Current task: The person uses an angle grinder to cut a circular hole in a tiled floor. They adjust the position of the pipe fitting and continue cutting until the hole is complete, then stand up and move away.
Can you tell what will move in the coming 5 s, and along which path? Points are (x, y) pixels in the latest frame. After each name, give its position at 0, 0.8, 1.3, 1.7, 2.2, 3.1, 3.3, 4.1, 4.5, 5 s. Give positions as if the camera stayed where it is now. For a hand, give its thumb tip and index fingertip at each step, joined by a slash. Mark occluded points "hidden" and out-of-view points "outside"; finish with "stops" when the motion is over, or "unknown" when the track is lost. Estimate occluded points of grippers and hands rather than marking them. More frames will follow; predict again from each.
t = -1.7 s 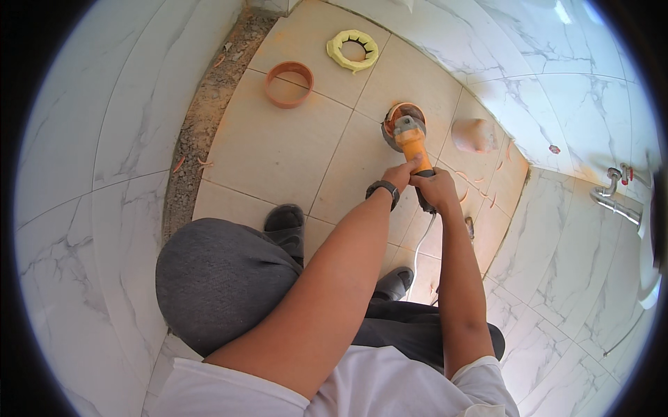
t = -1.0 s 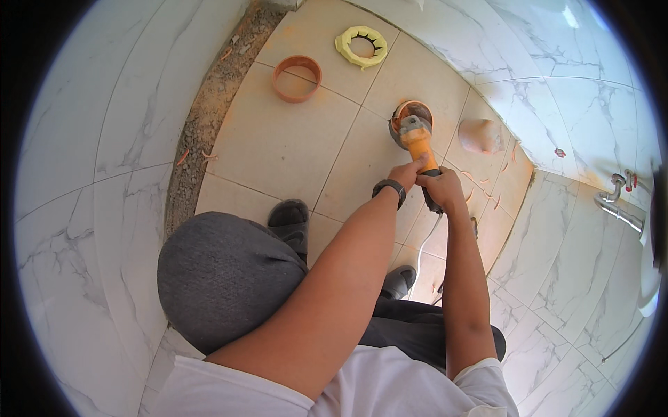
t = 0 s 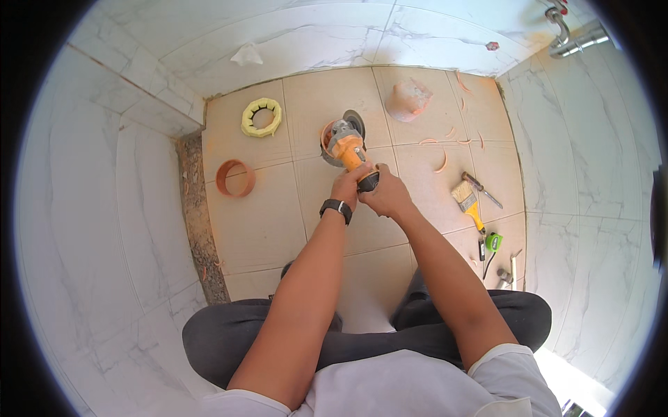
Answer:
orange angle grinder: (354, 155) (346, 168) stops
left hand: (365, 162)/(367, 163) (338, 158)/(343, 160) (342, 158)/(346, 158) stops

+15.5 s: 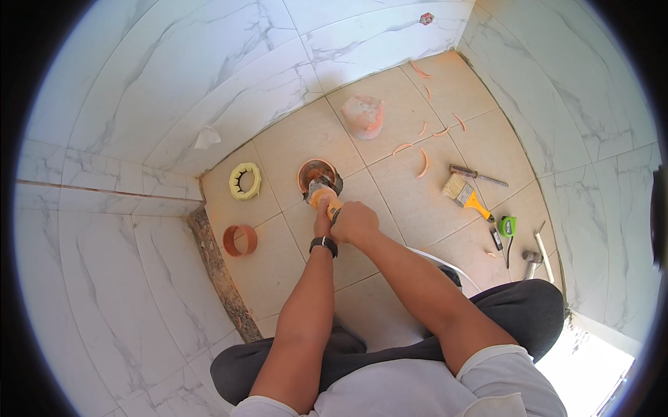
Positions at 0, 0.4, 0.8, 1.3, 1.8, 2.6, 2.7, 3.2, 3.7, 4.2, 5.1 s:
orange angle grinder: (327, 201) (326, 201) (325, 201) (325, 202) (325, 202) (327, 201) (327, 201) (326, 201) (330, 199) (365, 175) (358, 183)
left hand: (323, 196)/(335, 199) (322, 196)/(334, 199) (321, 196)/(332, 198) (321, 197)/(332, 198) (321, 197)/(332, 199) (322, 196)/(334, 198) (321, 196)/(333, 198) (320, 196)/(332, 198) (330, 194)/(339, 196) (379, 168)/(367, 181) (361, 179)/(368, 187)
right hand: (339, 231)/(347, 221) (338, 228)/(345, 223) (338, 233)/(345, 222) (336, 234)/(345, 222) (336, 236)/(345, 223) (339, 228)/(345, 222) (339, 229)/(345, 223) (338, 230)/(344, 223) (345, 235)/(358, 214) (387, 201)/(397, 179) (375, 206)/(386, 193)

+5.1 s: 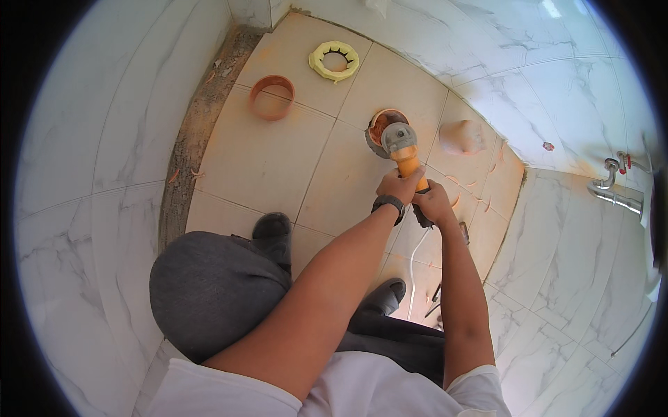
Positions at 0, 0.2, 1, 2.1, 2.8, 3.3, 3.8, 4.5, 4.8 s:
orange angle grinder: (409, 167) (410, 165) (406, 153) stops
left hand: (420, 169)/(407, 176) (411, 159)/(410, 168) (406, 146)/(400, 161) (407, 146)/(400, 163) (408, 145)/(403, 163) (407, 144)/(404, 164) stops
right hand: (407, 196)/(417, 194) (408, 192)/(418, 188) (403, 176)/(416, 179) (403, 176)/(421, 183) (405, 176)/(423, 181) (407, 177)/(424, 180) (409, 177)/(426, 179) stops

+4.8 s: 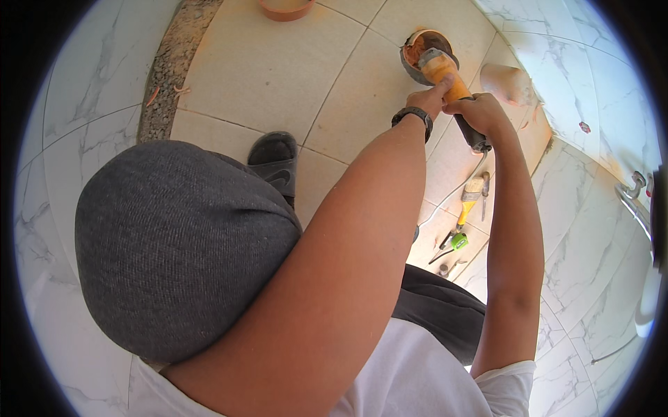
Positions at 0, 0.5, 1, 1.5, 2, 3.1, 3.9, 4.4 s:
left hand: (453, 75)/(441, 97) (450, 69)/(437, 91) (450, 72)/(437, 94) (451, 74)/(435, 93) (451, 75)/(435, 97) (455, 81)/(437, 101) (450, 79)/(431, 97) (449, 79)/(426, 96)
right hand: (445, 108)/(467, 119) (446, 101)/(453, 110) (446, 106)/(457, 113) (444, 105)/(452, 113) (444, 107)/(453, 115) (448, 108)/(455, 118) (443, 104)/(445, 115) (440, 104)/(439, 115)

